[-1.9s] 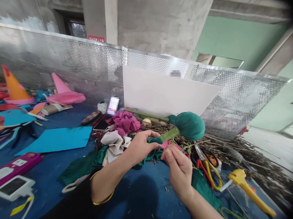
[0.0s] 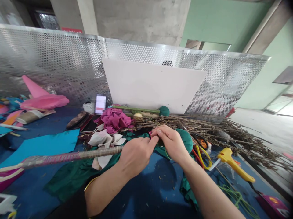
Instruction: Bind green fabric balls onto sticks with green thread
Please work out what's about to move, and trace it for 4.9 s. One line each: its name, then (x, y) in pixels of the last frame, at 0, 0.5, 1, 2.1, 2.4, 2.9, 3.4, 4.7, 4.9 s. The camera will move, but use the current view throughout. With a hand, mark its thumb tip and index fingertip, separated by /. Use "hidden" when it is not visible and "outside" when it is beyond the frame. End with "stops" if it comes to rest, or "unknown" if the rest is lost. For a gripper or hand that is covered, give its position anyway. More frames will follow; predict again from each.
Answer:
long stick with green fabric ball: (117, 150) (113, 145) (130, 144) (130, 146) (128, 148) (115, 155) (116, 154) (129, 146) (128, 145)
green thread: (166, 152) (166, 129) (166, 143) (164, 137) (163, 137) (151, 141) (160, 145) (167, 142) (156, 133)
left hand: (148, 147)/(155, 140) (142, 143)/(147, 138) (148, 142)/(147, 135) (148, 137)/(147, 131) (146, 138)/(146, 132) (145, 145)/(147, 140) (147, 148)/(152, 144) (148, 145)/(147, 138) (147, 141)/(146, 134)
right hand: (158, 130)/(152, 137) (176, 124)/(176, 132) (158, 134)/(156, 133) (154, 144)/(151, 157) (151, 142)/(149, 155) (154, 136)/(152, 145) (157, 130)/(154, 138) (165, 127)/(166, 129) (152, 140)/(151, 139)

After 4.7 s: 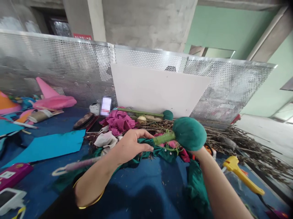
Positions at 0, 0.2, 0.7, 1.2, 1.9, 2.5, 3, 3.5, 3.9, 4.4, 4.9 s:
long stick with green fabric ball: (135, 148) (134, 147) (134, 150) (134, 150) (118, 155) (120, 155) (123, 153) (117, 145) (134, 146) (130, 147) (134, 149)
green thread: (172, 147) (161, 136) (157, 137) (169, 140) (156, 141) (162, 146) (165, 146) (174, 132) (166, 133) (154, 135) (165, 140)
left hand: (153, 148)/(153, 141) (153, 144)/(151, 137) (153, 144)/(152, 138) (154, 142)/(152, 135) (150, 146)/(151, 141) (151, 150)/(152, 147) (153, 151)/(158, 148) (145, 144)/(149, 138) (153, 146)/(151, 138) (151, 141)/(149, 135) (154, 142)/(152, 136)
right hand: (170, 132)/(171, 133) (157, 143)/(156, 143) (163, 143)/(156, 154) (161, 146)/(158, 160) (160, 139)/(158, 149) (161, 134)/(157, 140) (160, 135)/(157, 142) (187, 129)/(186, 135) unknown

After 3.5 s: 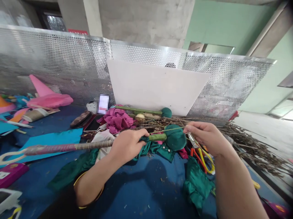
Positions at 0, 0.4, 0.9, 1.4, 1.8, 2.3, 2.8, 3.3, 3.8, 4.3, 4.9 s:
long stick with green fabric ball: (114, 143) (131, 144) (127, 145) (131, 147) (128, 151) (119, 156) (120, 155) (121, 153) (115, 145) (132, 147) (130, 148)
green thread: (172, 130) (164, 131) (151, 132) (162, 137) (159, 137) (163, 153) (170, 153) (171, 155) (170, 129) (165, 144) (153, 136)
left hand: (143, 142)/(146, 136) (150, 143)/(149, 136) (148, 139)/(147, 133) (152, 140)/(149, 133) (149, 142)/(150, 138) (151, 150)/(152, 146) (152, 150)/(156, 145) (154, 149)/(158, 147) (145, 142)/(147, 136) (153, 147)/(151, 139) (151, 140)/(149, 135)

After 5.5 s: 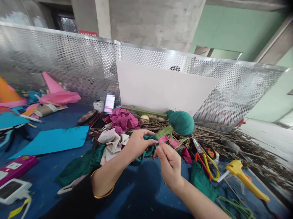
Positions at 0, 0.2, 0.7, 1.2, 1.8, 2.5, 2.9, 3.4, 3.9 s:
long stick with green fabric ball: (137, 148) (133, 151) (124, 154) (127, 154) (129, 154) (128, 155) (126, 157) (126, 155) (125, 153)
green thread: (170, 142) (168, 142) (161, 144) (165, 146) (164, 145) (163, 145) (166, 148) (169, 149) (170, 148)
left hand: (157, 142)/(155, 137) (154, 144)/(155, 139) (154, 148)/(155, 144) (156, 152)/(156, 146) (156, 148)/(157, 146) (158, 152)/(157, 149) (156, 152)/(157, 147) (156, 152)/(157, 146) (157, 151)/(159, 151)
right hand: (158, 148)/(157, 161) (155, 147)/(154, 158) (164, 138)/(161, 147) (164, 135)/(160, 143) (165, 136)/(161, 144) (168, 137)/(163, 146) (165, 135)/(161, 144) (167, 133)/(162, 139) (166, 132)/(163, 139)

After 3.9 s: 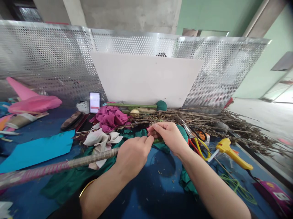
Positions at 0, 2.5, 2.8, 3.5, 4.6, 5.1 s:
long stick with green fabric ball: (111, 153) (78, 120) (83, 122) (84, 125) (92, 127) (104, 138)
green thread: (157, 140) hidden (176, 186) (145, 164) hidden (171, 190)
left hand: (145, 144)/(149, 144) (90, 113)/(87, 109) (94, 115)/(92, 110) (96, 115)/(97, 113) (105, 117)/(104, 114) (124, 127)/(122, 122)

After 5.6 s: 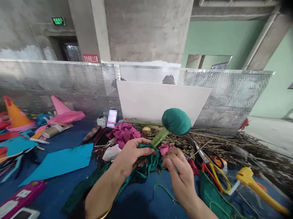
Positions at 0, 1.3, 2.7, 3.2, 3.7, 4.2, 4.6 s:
long stick with green fabric ball: (140, 157) (142, 163) (134, 167) (132, 167) (123, 152) (140, 159) (140, 159)
green thread: (169, 192) (217, 205) (233, 211) (234, 211) (207, 180) (186, 170) (172, 164)
left hand: (156, 150)/(152, 145) (163, 155)/(158, 151) (163, 168)/(168, 161) (164, 166)/(167, 167) (148, 152)/(151, 146) (157, 157)/(156, 150) (157, 153)/(155, 146)
right hand: (167, 159)/(164, 170) (167, 170)/(167, 183) (170, 146)/(165, 154) (170, 147)/(165, 154) (195, 138)/(194, 148) unknown

